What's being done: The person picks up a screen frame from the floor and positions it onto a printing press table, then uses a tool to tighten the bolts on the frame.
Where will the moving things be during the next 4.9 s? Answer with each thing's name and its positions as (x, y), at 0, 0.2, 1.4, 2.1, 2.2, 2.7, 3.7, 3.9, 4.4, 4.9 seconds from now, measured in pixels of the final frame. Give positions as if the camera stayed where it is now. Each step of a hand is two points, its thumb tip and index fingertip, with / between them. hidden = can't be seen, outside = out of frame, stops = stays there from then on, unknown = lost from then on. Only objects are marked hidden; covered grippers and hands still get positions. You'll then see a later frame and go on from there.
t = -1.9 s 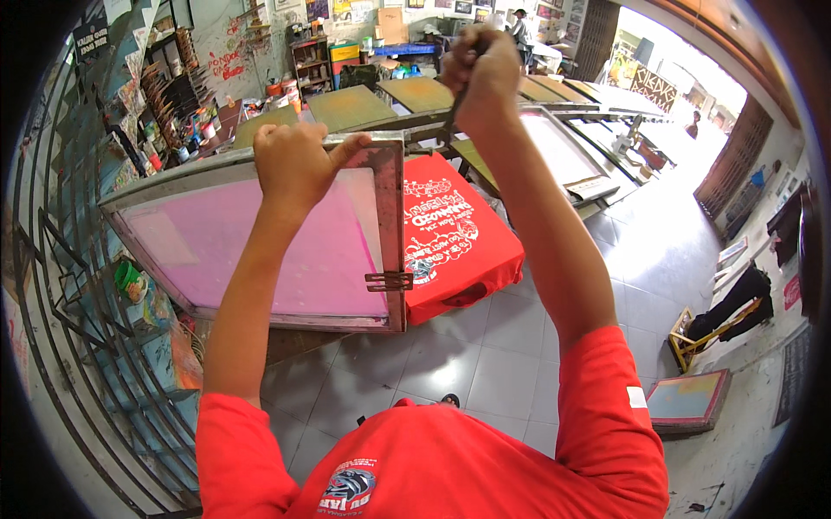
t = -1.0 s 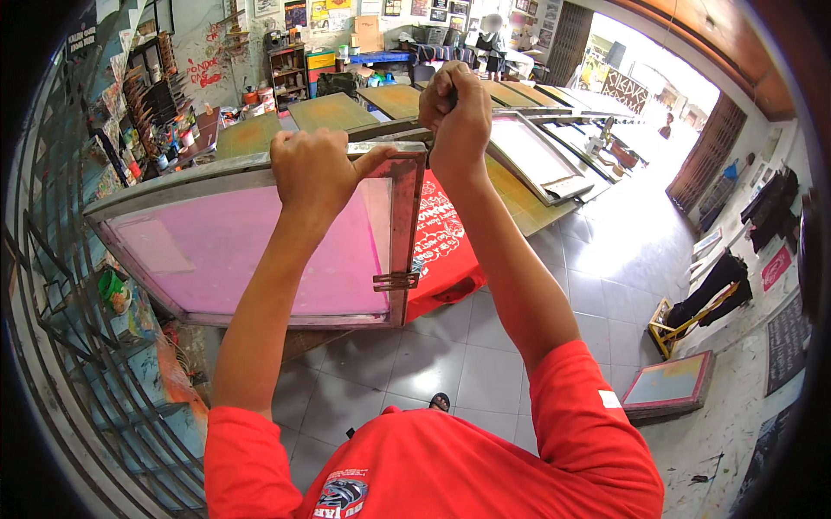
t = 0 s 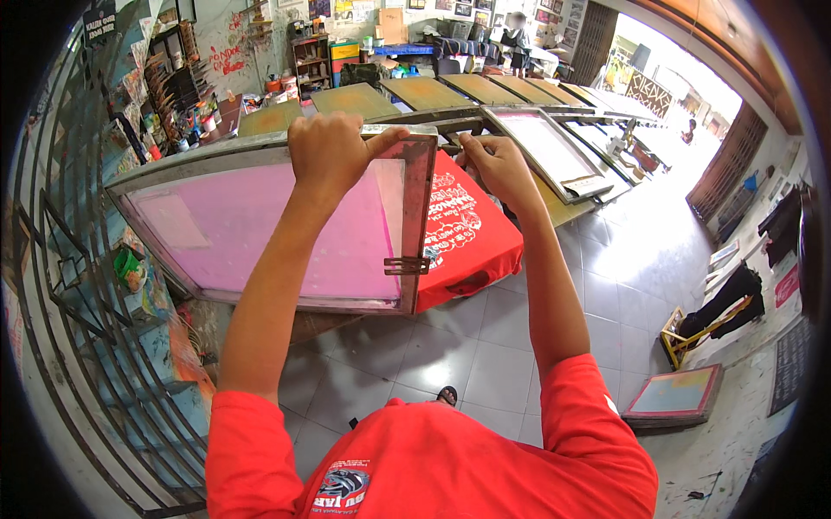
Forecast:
metal screen frame with pink mesh: (273, 227) (273, 227) (271, 228) (272, 230) (272, 230) (274, 235) (288, 230) (290, 228) (326, 215) (300, 221)
small metal wrench: (470, 143) (464, 146) (469, 110) (471, 114) (475, 118) hidden hidden hidden hidden (459, 169)
left hand: (408, 136)/(344, 145) (403, 137)/(342, 146) (404, 139)/(341, 147) (406, 142)/(341, 148) (407, 143)/(341, 150) (407, 148)/(342, 152) (417, 142)/(354, 144) (418, 142)/(359, 137) (404, 129)/(348, 134) (396, 131)/(344, 131)
right hand: (462, 133)/(463, 161) (448, 140)/(450, 168) (487, 44)/(471, 60) (493, 53)/(481, 74) (503, 59)/(490, 80) (519, 75)/(502, 101) (494, 203)/(476, 211) (478, 209)/(454, 205) (469, 212)/(472, 166) (442, 175)/(440, 191)

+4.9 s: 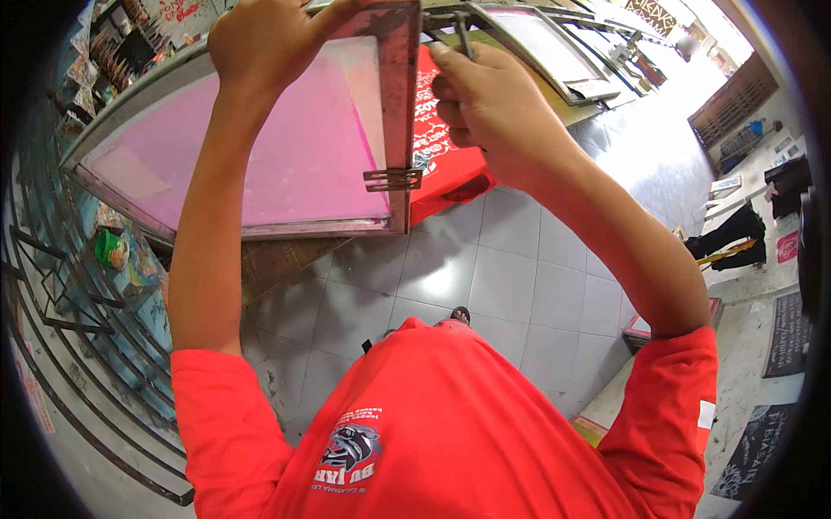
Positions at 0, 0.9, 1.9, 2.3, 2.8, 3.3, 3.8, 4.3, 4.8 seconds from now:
metal screen frame with pink mesh: (249, 145) (228, 140) (221, 147) (225, 140) (225, 146) (231, 145) (230, 150) (235, 145) (250, 132)
small metal wrench: (465, 47) (448, 57) (438, 82) (448, 51) (469, 16) (472, 19) (456, 20) stops
left hand: (366, 5)/(297, 21) (384, 6)/(303, 31) (382, 11)/(298, 32) (382, 15)/(294, 35) (378, 14)/(292, 34) (376, 12)/(298, 30) (376, 12)/(292, 34) (374, 11)/(293, 29) (364, 3)/(293, 26)
right hand: (439, 55)/(438, 78) (447, 70)/(431, 87) (417, 26)/(411, 53) (445, 60)/(457, 58) (429, 19)/(431, 33) (436, 15)/(441, 22) (421, 31)/(428, 21) (426, 24)/(432, 19) (429, 25)/(433, 14)

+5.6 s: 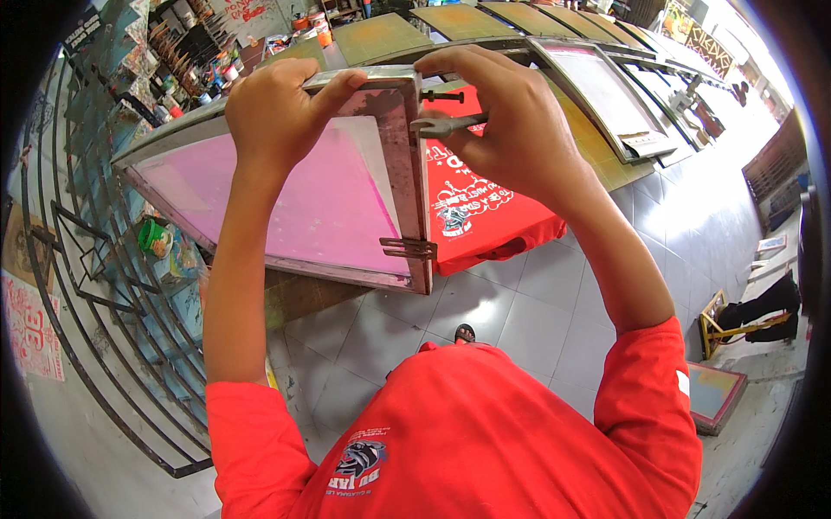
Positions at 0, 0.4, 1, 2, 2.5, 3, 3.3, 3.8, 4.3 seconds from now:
metal screen frame with pink mesh: (283, 191) (278, 187) (268, 210) (296, 191) (265, 188) (292, 214) (291, 207) (298, 211) (302, 214)
small metal wrench: (457, 123) (458, 100) (470, 87) (492, 140) (471, 255) (439, 297) (423, 281) (426, 276) (431, 283)
left hand: (364, 75)/(302, 96) (370, 73)/(315, 90) (383, 71)/(316, 83) (374, 296)/(396, 279) (225, 341)/(235, 340) (245, 314)/(252, 326) (244, 301)/(250, 311) (244, 292)/(250, 303) (243, 288)/(250, 296)
right hand: (440, 106)/(438, 85) (432, 100)/(437, 76) (441, 98)/(437, 60) (443, 128)/(426, 68) (451, 256)/(455, 232) (422, 294)/(425, 286) (411, 280)/(414, 272) (412, 273)/(420, 265) (423, 294)/(429, 283)

